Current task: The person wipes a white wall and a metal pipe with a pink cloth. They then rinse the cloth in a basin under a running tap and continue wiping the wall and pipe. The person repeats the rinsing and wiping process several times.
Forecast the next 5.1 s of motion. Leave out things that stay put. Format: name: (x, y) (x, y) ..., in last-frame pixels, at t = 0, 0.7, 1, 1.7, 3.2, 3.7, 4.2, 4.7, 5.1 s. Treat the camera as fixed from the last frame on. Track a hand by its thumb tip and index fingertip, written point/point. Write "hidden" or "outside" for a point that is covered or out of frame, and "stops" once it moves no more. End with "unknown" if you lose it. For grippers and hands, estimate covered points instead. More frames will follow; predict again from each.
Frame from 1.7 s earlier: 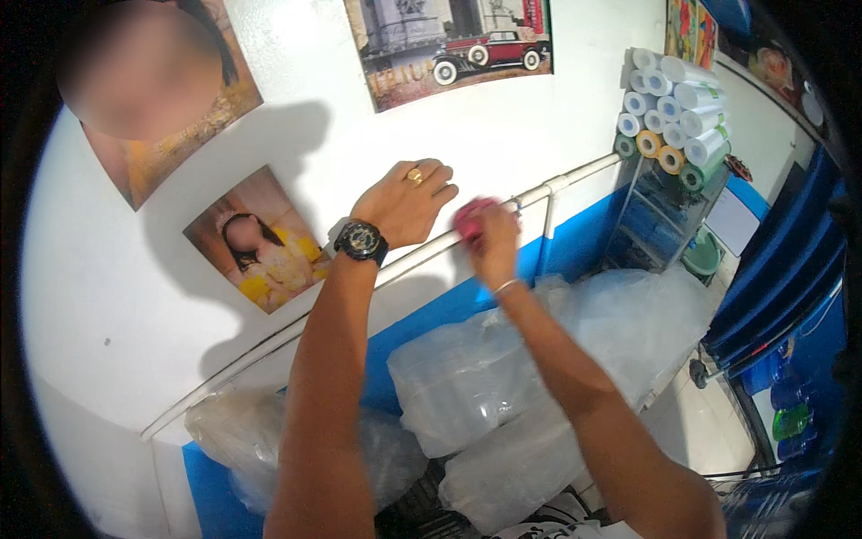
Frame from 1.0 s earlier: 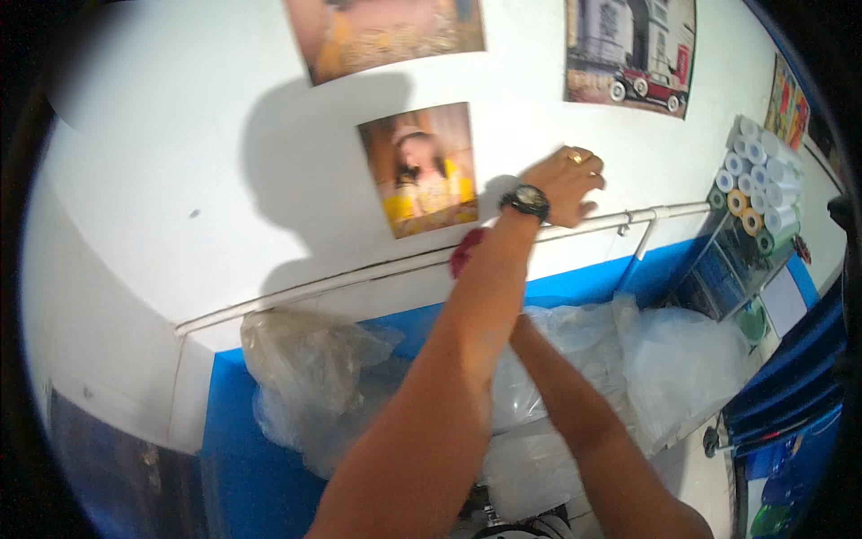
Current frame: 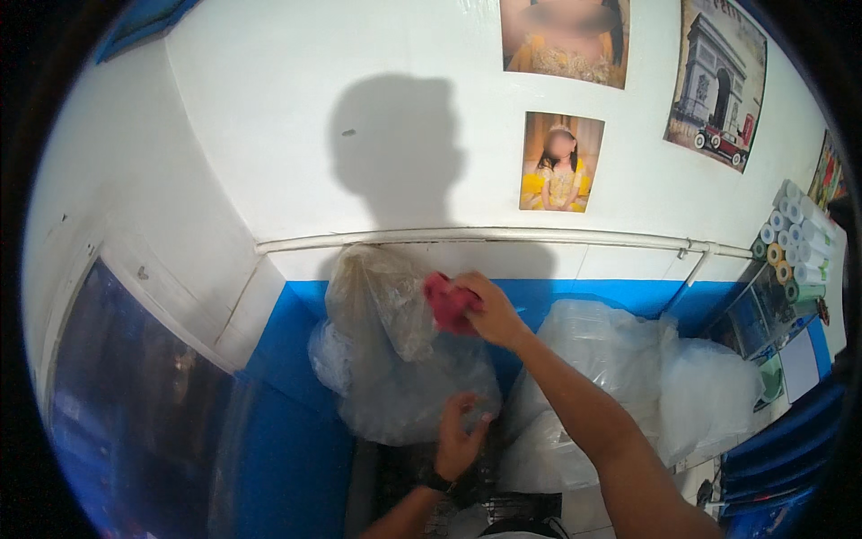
pink cloth: (450, 303) (681, 488) (685, 498) (675, 490) (752, 474) (778, 443) (785, 416) (790, 385) (764, 358)
left hand: (490, 420)/(474, 396) (676, 491)/(682, 462) (694, 483)/(693, 474) (691, 476)/(688, 472) (765, 456)/(760, 456) (778, 441)/(772, 436) (791, 417)/(782, 411) (789, 342)/(790, 331) (786, 326)/(780, 324)
right hand: (461, 306)/(451, 288) (694, 486)/(691, 469) (692, 508)/(694, 488) outside (758, 479)/(752, 477) (785, 438)/(781, 432) (783, 420)/(781, 405) (790, 388)/(788, 379) (767, 352)/(763, 349)

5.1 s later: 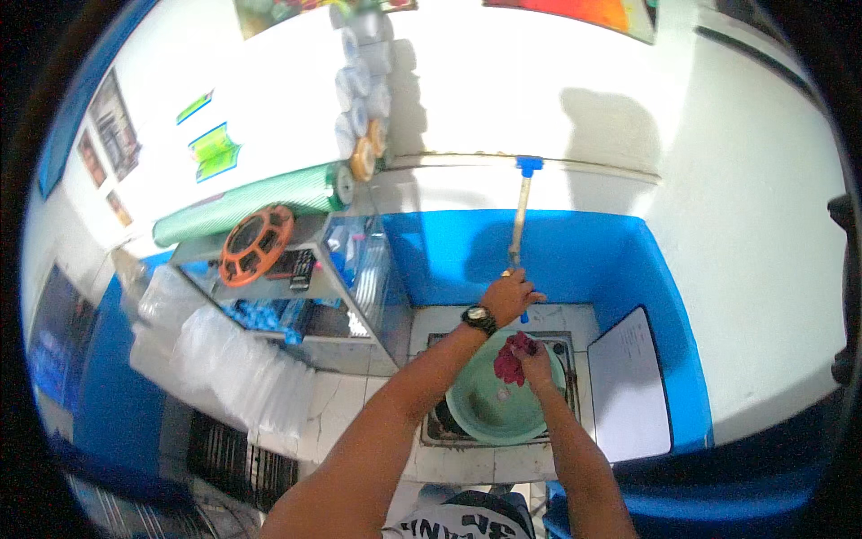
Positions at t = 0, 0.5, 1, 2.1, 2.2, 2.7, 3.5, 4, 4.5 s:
pink cloth: (513, 357) (516, 375) (530, 369) (539, 373) (538, 370) (524, 383) stops
left hand: (540, 300)/(525, 295) (516, 335)/(502, 333) (509, 351)/(504, 350) (528, 358)/(527, 352) (528, 354)/(523, 349) (524, 348)/(525, 353) (525, 364)/(524, 366) (522, 360)/(525, 352) (523, 354)/(524, 350)
right hand: (514, 348)/(525, 341) (510, 347)/(522, 343) (529, 364)/(536, 361) (548, 353)/(552, 357) (552, 354)/(552, 354) (525, 356)/(530, 354) stops

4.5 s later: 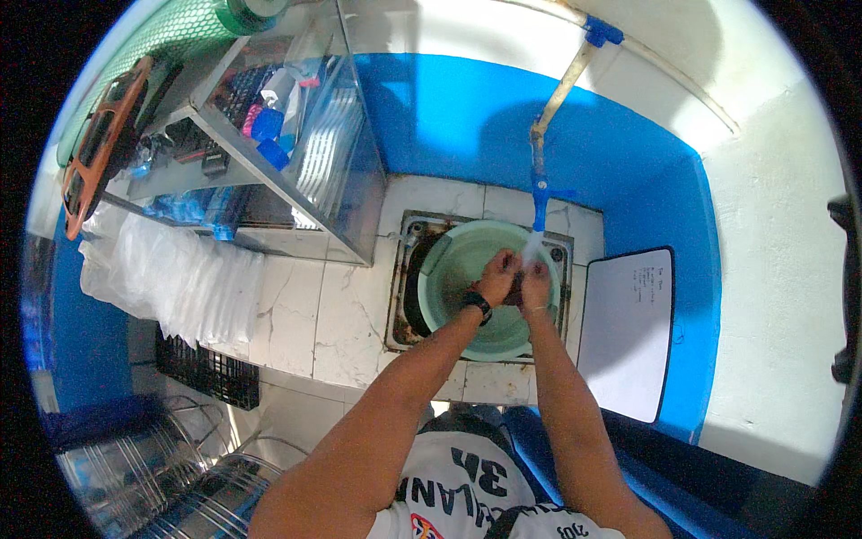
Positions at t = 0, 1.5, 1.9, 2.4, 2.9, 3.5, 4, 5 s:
pink cloth: (516, 286) (508, 279) (512, 273) (515, 280) (528, 278) (528, 273) (513, 272) (512, 287)
left hand: (519, 260)/(520, 254) (495, 267)/(502, 269) (515, 265)/(516, 260) (512, 264)/(519, 261) (488, 281)/(483, 255) (521, 295)/(521, 288) (504, 261)/(524, 270) (506, 287)/(510, 272)
right hand: (525, 258)/(525, 260) (526, 267)/(528, 264) (514, 266)/(526, 264) (514, 269)/(522, 269) (552, 254)/(553, 261) (549, 236)/(554, 234) (509, 290)/(512, 283) (504, 302)/(513, 299)

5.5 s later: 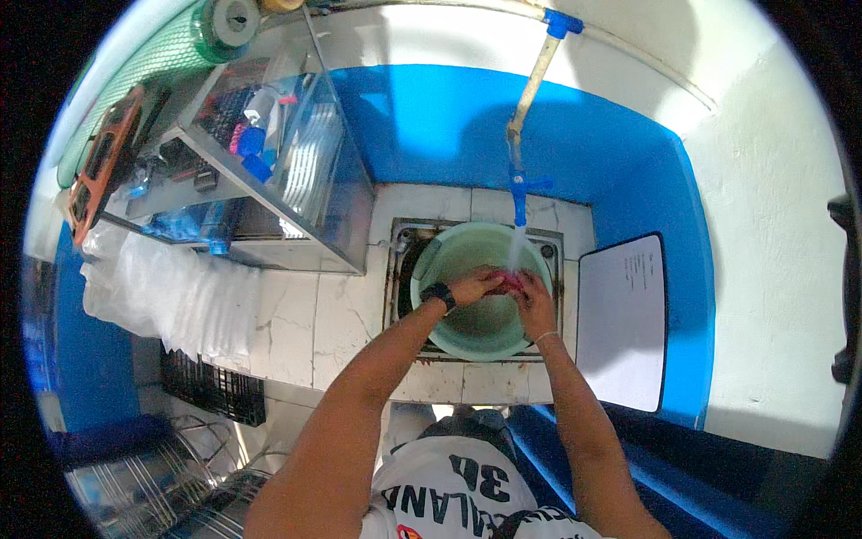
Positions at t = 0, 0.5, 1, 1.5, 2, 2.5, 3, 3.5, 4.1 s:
pink cloth: (508, 282) (515, 272) (510, 272) (510, 281) (504, 289) (492, 306) (513, 285) (508, 276) (506, 293)
left hand: (505, 282)/(503, 281) (512, 251)/(513, 253) (485, 239)/(484, 241) (508, 261)/(508, 251) (503, 253)/(500, 250) (509, 267)/(507, 254) (514, 273)/(510, 267) (484, 264)/(486, 259) (499, 291)/(511, 277)
right hand: (514, 292)/(517, 273) (510, 280)/(516, 272) (536, 258)/(536, 257) (514, 262)/(520, 262) (512, 263)/(511, 258) (505, 254)/(509, 259) (527, 251)/(517, 260) (521, 261)/(522, 262) (509, 270)/(520, 264)

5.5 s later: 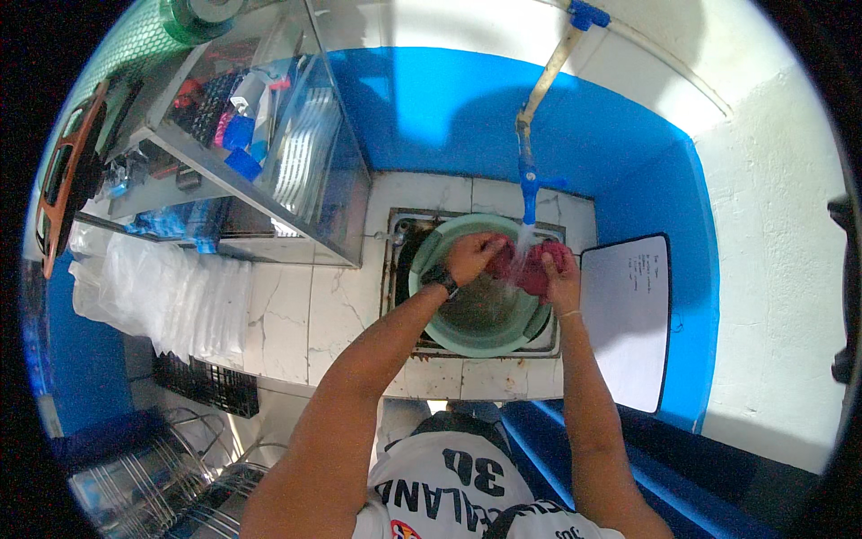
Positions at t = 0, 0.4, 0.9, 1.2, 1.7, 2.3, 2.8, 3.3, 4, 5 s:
pink cloth: (527, 265) (498, 274) (529, 254) (498, 275) (485, 297) (517, 267) (501, 278) (505, 275) (490, 310) (501, 255)
left hand: (502, 244)/(501, 241) (517, 250)/(512, 237) (509, 258)/(516, 263) (483, 247)/(511, 255) (507, 299)/(503, 298) (501, 270)/(494, 271) (496, 275)/(493, 269) (496, 291)/(488, 290) (487, 304)/(492, 298) (552, 193)/(549, 177)
right hand: (546, 254)/(549, 248) (504, 258)/(506, 250) (565, 229)/(554, 223) (506, 279)/(508, 264) (503, 288)/(499, 261) (517, 277)/(527, 257) (503, 284)/(507, 268) (511, 289)/(518, 259) (474, 314)/(477, 310) (479, 269)/(495, 267)

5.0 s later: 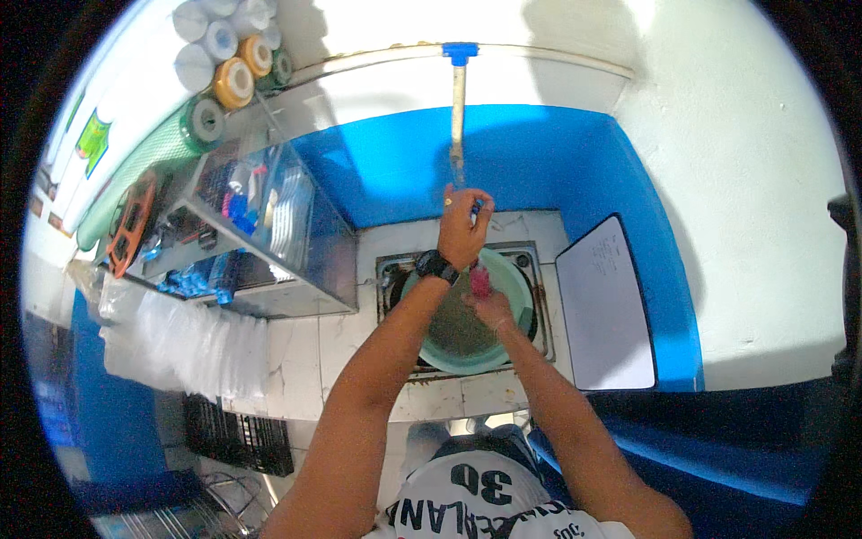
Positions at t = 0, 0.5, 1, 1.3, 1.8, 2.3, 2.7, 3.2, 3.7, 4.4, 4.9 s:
pink cloth: (480, 283) (516, 291) (472, 354) (479, 327) (481, 319) (480, 317) (468, 329) (483, 333) (494, 361) (507, 404) (559, 418)
left hand: (492, 211)/(487, 199) (475, 217)/(478, 187) (468, 359)/(488, 328) (479, 352)/(490, 337) (473, 327)/(464, 323) (472, 310)/(472, 301) (461, 324)/(470, 310) (466, 333)/(474, 312) (484, 351)/(484, 346) (515, 416)/(504, 379) (537, 404)/(513, 352)
right hand: (461, 299)/(478, 296) (501, 315)/(518, 288) (478, 366)/(479, 348) (494, 341)/(486, 314) (485, 328)/(488, 319) (462, 322)/(468, 315) (448, 345)/(453, 339) (477, 345)/(489, 327) (487, 369)/(501, 351) (507, 410)/(511, 400) (612, 445)/(611, 430)

